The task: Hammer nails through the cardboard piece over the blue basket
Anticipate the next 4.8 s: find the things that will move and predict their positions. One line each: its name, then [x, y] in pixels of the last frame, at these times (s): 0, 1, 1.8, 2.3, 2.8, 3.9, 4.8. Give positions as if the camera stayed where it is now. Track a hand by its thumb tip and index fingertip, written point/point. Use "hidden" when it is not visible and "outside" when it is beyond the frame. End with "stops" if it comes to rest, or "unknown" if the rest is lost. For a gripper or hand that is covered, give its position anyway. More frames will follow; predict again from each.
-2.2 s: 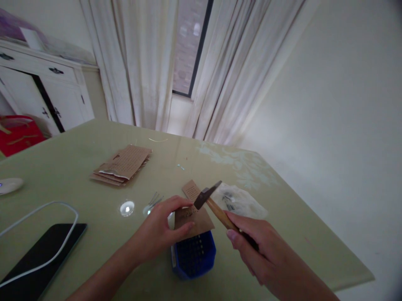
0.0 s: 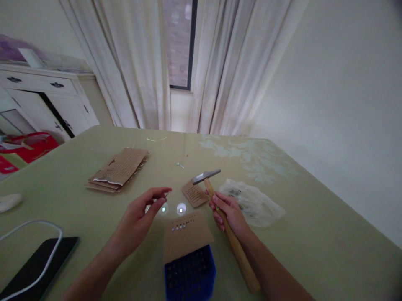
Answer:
wooden-handled hammer: [223, 221] [228, 222] [225, 242] [228, 237] [212, 245] [224, 220] [223, 221]
cardboard piece with rows of nail holes: [187, 236] [190, 236] [194, 234] [195, 231] [192, 232] [188, 237] [189, 236]
small steel nail: [166, 194] [190, 220] [193, 220] [190, 223] hidden hidden hidden
small steel nail: hidden hidden hidden hidden hidden [156, 201] [192, 218]
left hand: [163, 199]/[167, 195] [187, 220]/[189, 224] [189, 222]/[194, 229] [190, 236]/[192, 222] [190, 235]/[192, 216] [152, 202]/[150, 208] [188, 216]/[189, 218]
right hand: [212, 196]/[207, 198] [213, 199]/[216, 209] [227, 259]/[216, 264] [226, 256]/[219, 254] [213, 260]/[204, 256] [211, 193]/[208, 193] [211, 194]/[206, 192]

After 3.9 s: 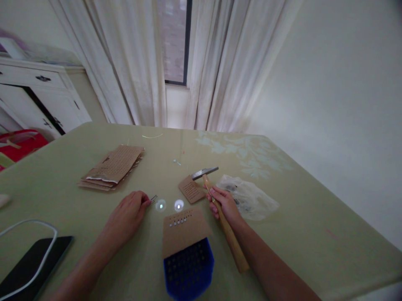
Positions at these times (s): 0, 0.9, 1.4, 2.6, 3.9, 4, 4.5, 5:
wooden-handled hammer: [220, 215] [220, 216] [230, 217] [221, 248] [222, 216] stops
small steel nail: [153, 198] [189, 214] [191, 211] hidden hidden hidden hidden hidden
small steel nail: hidden hidden hidden hidden [154, 200] [155, 194] [189, 217] [189, 218]
left hand: [149, 199]/[147, 205] [185, 212]/[186, 213] [188, 214]/[191, 219] [191, 227]/[193, 217] [152, 200]/[150, 206] [154, 196]/[154, 198] [185, 217]/[186, 218] [186, 217]/[188, 219]
right hand: [208, 189]/[205, 189] [208, 190]/[203, 188] [222, 216]/[229, 234] [219, 255]/[214, 261] [210, 190]/[205, 189] stops

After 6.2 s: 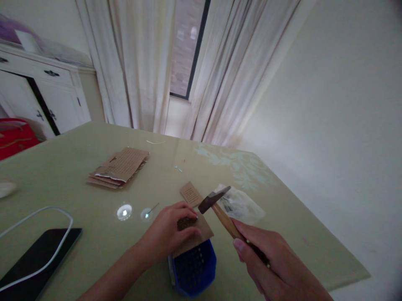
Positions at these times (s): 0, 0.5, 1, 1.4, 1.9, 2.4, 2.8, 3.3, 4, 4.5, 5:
wooden-handled hammer: [234, 232] [220, 237] [218, 216] [219, 217] [217, 218] [217, 218] [234, 219] [242, 240] [231, 246] [231, 220] [218, 218]
cardboard piece with rows of nail holes: [194, 234] [193, 233] [187, 242] [187, 242] [190, 243] [191, 242] [194, 242] [195, 241] [195, 240] [190, 240] [188, 242]
small steel nail: [153, 209] [153, 209] [156, 206] [158, 204] [196, 220] [198, 222] [202, 221] [201, 223] hidden hidden hidden
left hand: [198, 229]/[200, 224] [197, 230]/[199, 220] [177, 206]/[177, 208] [155, 204]/[154, 210] [193, 221]/[194, 225] [195, 222]/[196, 225] [197, 224]/[203, 229] [197, 225]/[202, 231] [201, 238]/[204, 223] [190, 209]/[191, 210] [191, 223]/[184, 233]
right hand: [232, 239]/[224, 245] [222, 245]/[213, 247] [208, 191]/[201, 192] [209, 193]/[203, 194] [208, 195]/[201, 193] [207, 195]/[200, 193] [229, 216]/[232, 234] [241, 247]/[227, 245] [230, 257]/[217, 253] [218, 195]/[216, 202] [209, 194]/[202, 195]

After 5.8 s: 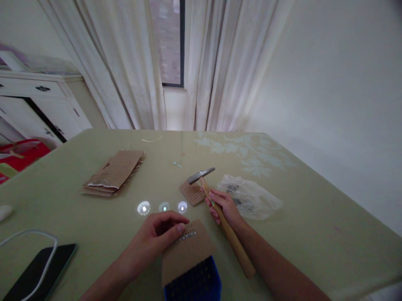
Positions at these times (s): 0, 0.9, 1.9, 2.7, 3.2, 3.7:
wooden-handled hammer: [222, 217] [213, 206] [207, 211] [216, 195] [213, 193] [212, 197]
cardboard piece with rows of nail holes: [187, 249] [179, 237] [170, 194] [161, 181] [161, 185] [160, 185]
left hand: [187, 225]/[189, 223] [174, 212]/[175, 216] [160, 197]/[164, 191] [151, 193]/[153, 186] stops
right hand: [208, 193]/[201, 190] [208, 202]/[201, 188] [205, 208]/[199, 194] [209, 187]/[207, 187] [204, 186]/[205, 183] [204, 190]/[206, 192]

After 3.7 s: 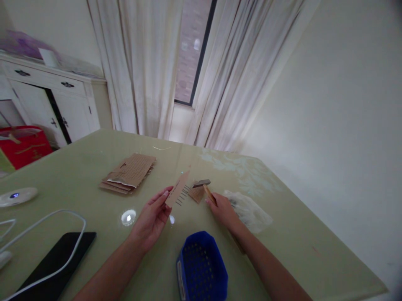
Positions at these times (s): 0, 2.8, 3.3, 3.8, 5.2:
wooden-handled hammer: [217, 207] [209, 179] stops
cardboard piece with rows of nail holes: [178, 189] [184, 194] [186, 198] [189, 205] [185, 200]
left hand: [167, 195]/[171, 188] [175, 198]/[177, 195] [178, 198]/[178, 196] [182, 199]/[180, 198] [179, 204]/[179, 214]

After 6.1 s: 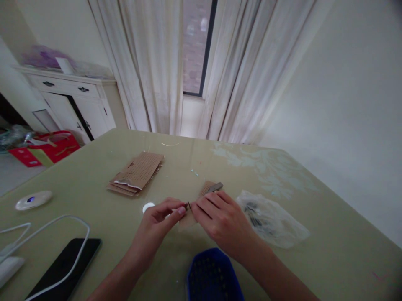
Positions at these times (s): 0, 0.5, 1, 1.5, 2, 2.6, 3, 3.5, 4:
cardboard piece with rows of nail holes: [191, 217] [187, 221] [202, 192] [186, 206] [185, 209] [187, 215] [185, 226] [192, 197] [184, 203]
first bunch of steel nails: [187, 206] [160, 198] [163, 205] [162, 206] [161, 208] hidden hidden hidden hidden
second bunch of steel nails: hidden hidden hidden hidden [190, 216] [189, 203] [163, 199] [161, 204] hidden
left hand: [186, 209]/[187, 210] [161, 194]/[164, 195] [166, 204]/[166, 206] [189, 214]/[191, 217] [189, 215]/[190, 220] [179, 203]/[183, 200] [162, 192]/[166, 195] [163, 201]/[162, 201] [188, 214]/[188, 217]
right hand: [196, 212]/[194, 211] [193, 216]/[193, 219] [203, 197]/[205, 204] [198, 205]/[190, 204] [199, 206]/[190, 206] [199, 208]/[193, 210] [194, 218]/[191, 222] [201, 201]/[195, 199] [201, 205]/[191, 201]

